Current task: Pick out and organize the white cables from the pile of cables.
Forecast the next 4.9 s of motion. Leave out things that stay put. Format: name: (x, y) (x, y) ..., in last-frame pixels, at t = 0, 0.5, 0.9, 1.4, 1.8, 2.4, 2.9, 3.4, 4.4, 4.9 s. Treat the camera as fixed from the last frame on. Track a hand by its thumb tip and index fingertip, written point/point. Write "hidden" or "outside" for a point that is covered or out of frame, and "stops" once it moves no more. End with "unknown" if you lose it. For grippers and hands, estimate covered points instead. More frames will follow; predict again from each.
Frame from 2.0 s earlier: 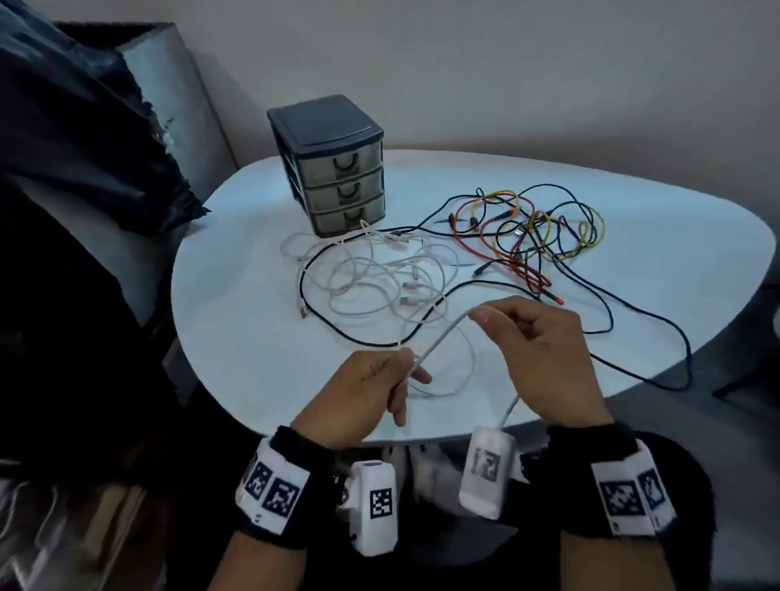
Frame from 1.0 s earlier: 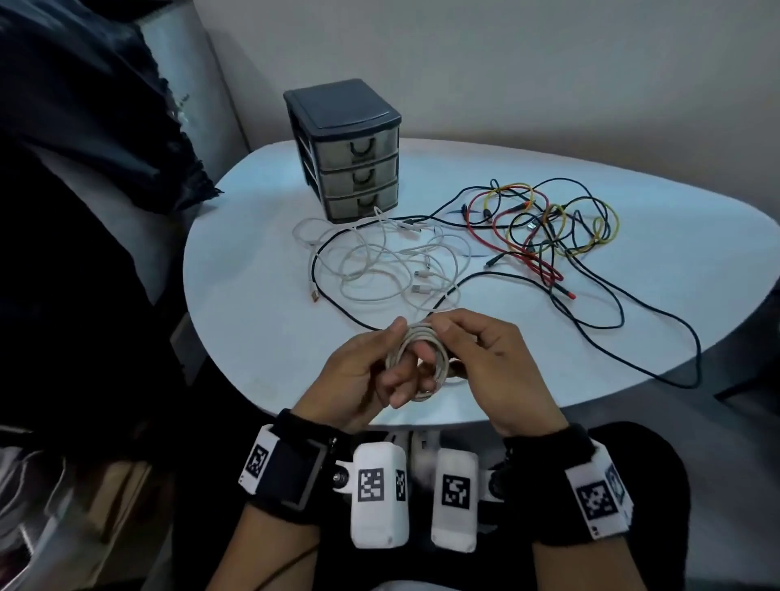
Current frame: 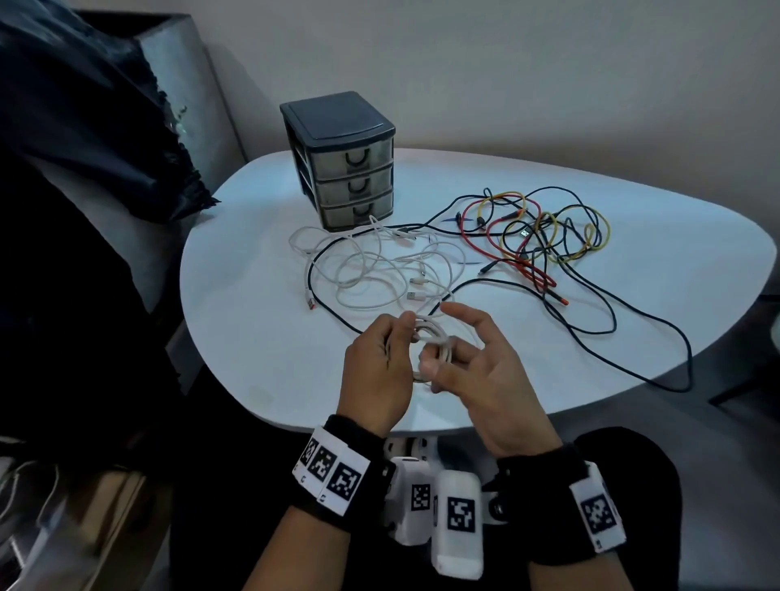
grey-white cable: (428, 351) (418, 353) (482, 323) (495, 300) stops
white USB cable: (369, 273) (369, 273) (369, 273) (369, 273) (360, 269) (338, 162) (336, 123) (352, 113) (324, 142) (369, 35)
left hand: (406, 312)/(416, 342) (395, 316)/(413, 344) (403, 319)/(408, 307) (336, 278)/(330, 276) (307, 283)/(308, 284) (306, 189)/(327, 242) (235, 180)/(271, 235) (272, 208)/(305, 236) (193, 161)/(221, 197) (236, 204)/(267, 227)
right hand: (416, 367)/(437, 312) (437, 341)/(432, 343) (509, 321)/(509, 321) (508, 301)/(514, 300) (439, 289)/(441, 286) (356, 259)/(359, 264) (454, 172)/(472, 147) (459, 109)/(481, 119) (429, 237)/(430, 259) outside

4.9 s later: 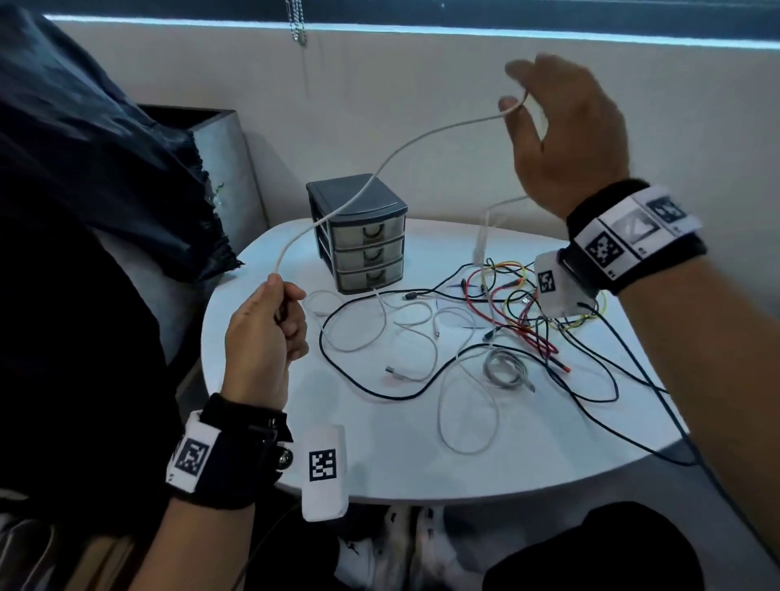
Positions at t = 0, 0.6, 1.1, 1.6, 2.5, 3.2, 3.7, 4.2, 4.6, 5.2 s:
white USB cable: (396, 155) (394, 159) (405, 145) (392, 177) (333, 203) (381, 243) (366, 242) (384, 263) (410, 231) (344, 290)
left hand: (272, 278)/(299, 299) (277, 281)/(304, 303) (379, 290)/(365, 290) (405, 189)/(418, 215) (368, 193)/(370, 227) (345, 207)/(364, 195) (328, 146)/(346, 172) (337, 175)/(352, 204) (375, 251)/(385, 292) (321, 224)/(338, 242)
right hand: (513, 100)/(511, 67) (499, 125)/(487, 110) (450, 166)/(458, 218) (427, 248)/(443, 250) (463, 273)/(472, 285) (387, 238)/(383, 213) (377, 259)/(370, 278) (397, 267)/(389, 289) (461, 155)/(459, 171) (372, 330)/(373, 347)

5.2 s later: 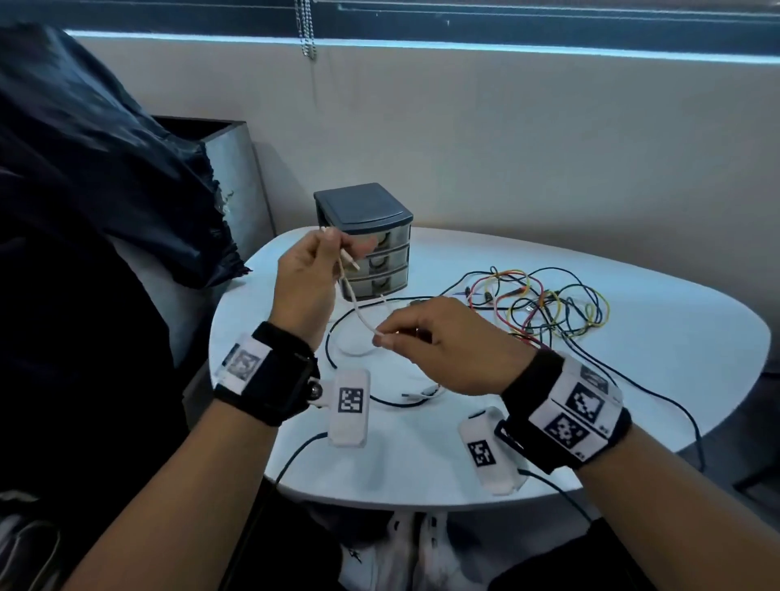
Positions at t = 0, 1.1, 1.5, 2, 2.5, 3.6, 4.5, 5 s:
white USB cable: (353, 296) (372, 310) (393, 295) (355, 281) (406, 312) (393, 311) (400, 364) (415, 360)
left hand: (330, 232)/(347, 250) (375, 275)/(376, 298) (382, 275)/(397, 299) (330, 255)/(359, 253) (391, 309)/(385, 355) (379, 276)/(410, 301) (382, 329)/(390, 358) (401, 333)/(415, 359)
right hand: (380, 335)/(381, 352) (386, 344)/(394, 362) (433, 291)/(433, 301) (380, 360)/(364, 364) (447, 301)/(443, 309) (423, 298)/(401, 305) (423, 356)/(421, 360) (424, 355)/(418, 357)

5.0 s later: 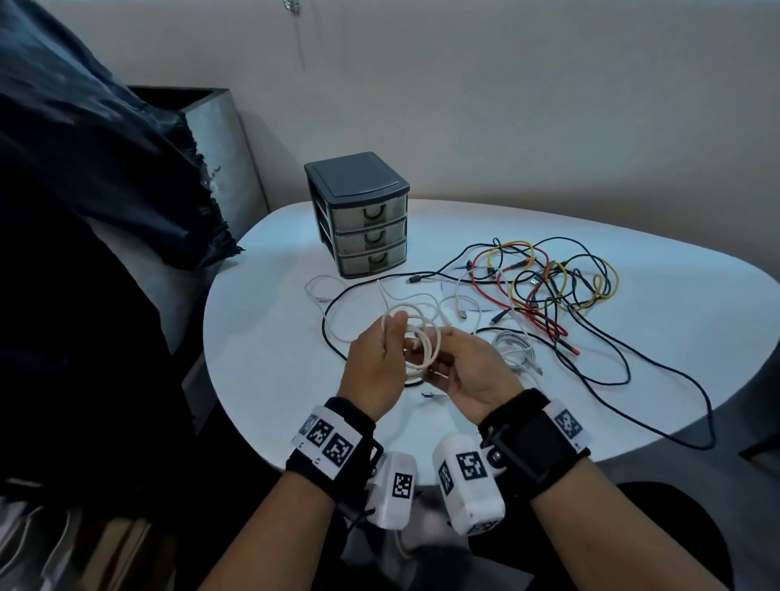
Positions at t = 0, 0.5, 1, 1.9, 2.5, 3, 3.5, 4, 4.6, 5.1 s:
grey-white cable: (514, 353) (514, 353) (514, 353) (514, 353) (514, 353) (514, 353) (514, 353) (507, 353) (500, 352) (527, 362)
white USB cable: (412, 340) (412, 332) (410, 334) (417, 358) (419, 373) (423, 338) (447, 363) (440, 347) (434, 349) (406, 358)
left hand: (397, 312)/(413, 339) (404, 299)/(406, 308) (395, 308)/(401, 322) (408, 308)/(419, 334) (421, 366)/(417, 372) (404, 301)/(433, 326) (443, 320)/(440, 355) (418, 314)/(420, 346) (416, 320)/(418, 353) (402, 346)/(406, 363)
right hand: (421, 335)/(414, 337) (411, 340)/(404, 352) (407, 338)/(419, 332) (413, 307)/(415, 330) (408, 338)/(423, 353) (422, 309)/(420, 327) (451, 324)/(454, 348) (504, 305)/(493, 324) (505, 367)/(505, 350) (531, 368)/(541, 374)

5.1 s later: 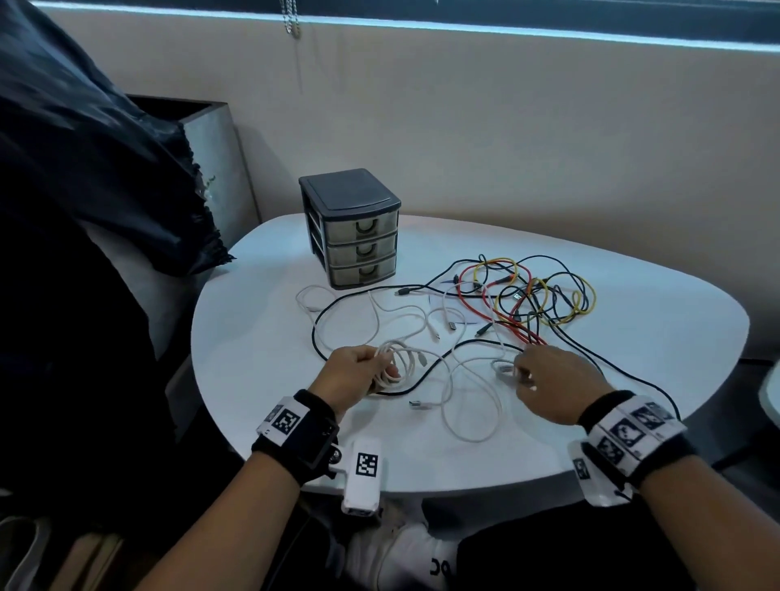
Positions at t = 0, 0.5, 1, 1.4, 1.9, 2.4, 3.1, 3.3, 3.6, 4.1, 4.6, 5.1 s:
grey-white cable: (511, 372) (389, 320) (273, 327) (281, 319) stops
white USB cable: (395, 366) (383, 354) (259, 360) (250, 357) (272, 356) (300, 359) (325, 354) (336, 343) (348, 332) (368, 388) (397, 434) (400, 427)
thin white cable: (468, 392) (468, 392) (468, 392) (468, 392) (481, 296) (527, 303) (499, 346) stops
tangle of black, red and yellow cables: (522, 305) (522, 305) (522, 305) (522, 305) (528, 293) (550, 298) stops
left hand: (391, 354)/(395, 371) (381, 340)/(385, 349) (241, 353)/(234, 364) (229, 346)/(218, 376) (266, 338)/(256, 344) (279, 311)/(274, 302) (315, 358)/(317, 357) (333, 330)/(339, 325) (329, 297)/(350, 297) (365, 360)/(377, 355) (395, 404)/(407, 403) (391, 441)/(409, 402)
right hand: (514, 377)/(524, 383) (401, 341)/(399, 342) (298, 336)/(289, 339) (300, 349)/(294, 337) (465, 328)/(467, 323) (467, 327)/(470, 322) (315, 349)/(325, 362) (343, 324)/(338, 343) (362, 318)/(352, 316) (391, 366)/(398, 381) (423, 405)/(425, 420) (430, 398)/(430, 411)

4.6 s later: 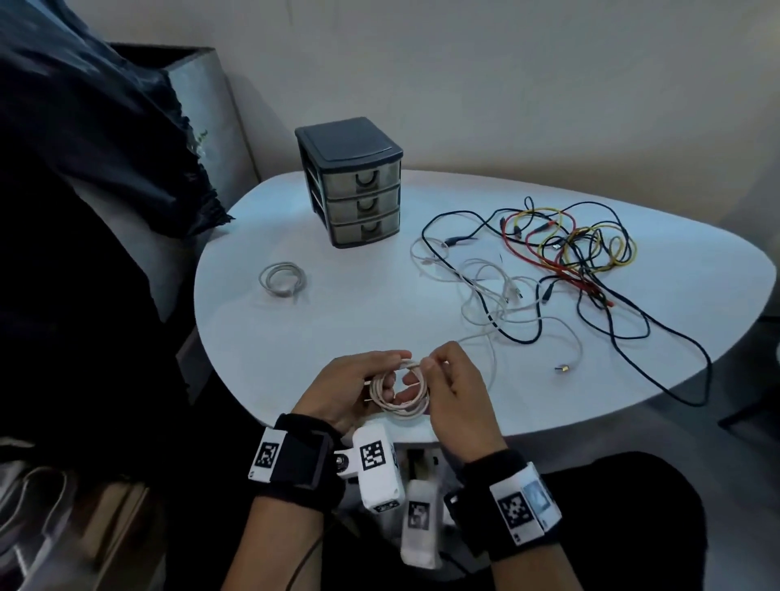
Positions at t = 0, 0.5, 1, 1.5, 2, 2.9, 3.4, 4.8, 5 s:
white USB cable: (400, 389) (403, 383) (399, 374) (411, 380) (406, 385) (366, 351) (290, 306) stops
thin white cable: (506, 305) (506, 305) (506, 305) (506, 305) (506, 305) (506, 305) (506, 305) (479, 301) (470, 294)
left hand: (397, 360)/(410, 359) (394, 396)/(412, 358) (388, 346)/(406, 356) (406, 381)/(415, 363) (392, 366)/(407, 374) (358, 329)/(363, 319) (301, 313)/(306, 311) (399, 299)/(389, 291) (457, 291)/(467, 320)
right hand: (426, 360)/(428, 375) (433, 354)/(433, 366) (431, 349)/(433, 361) (442, 344)/(443, 356) (442, 374)/(444, 387) (385, 341)/(382, 352) (356, 291)/(357, 299) (550, 341)/(552, 330) (464, 348)/(457, 332)

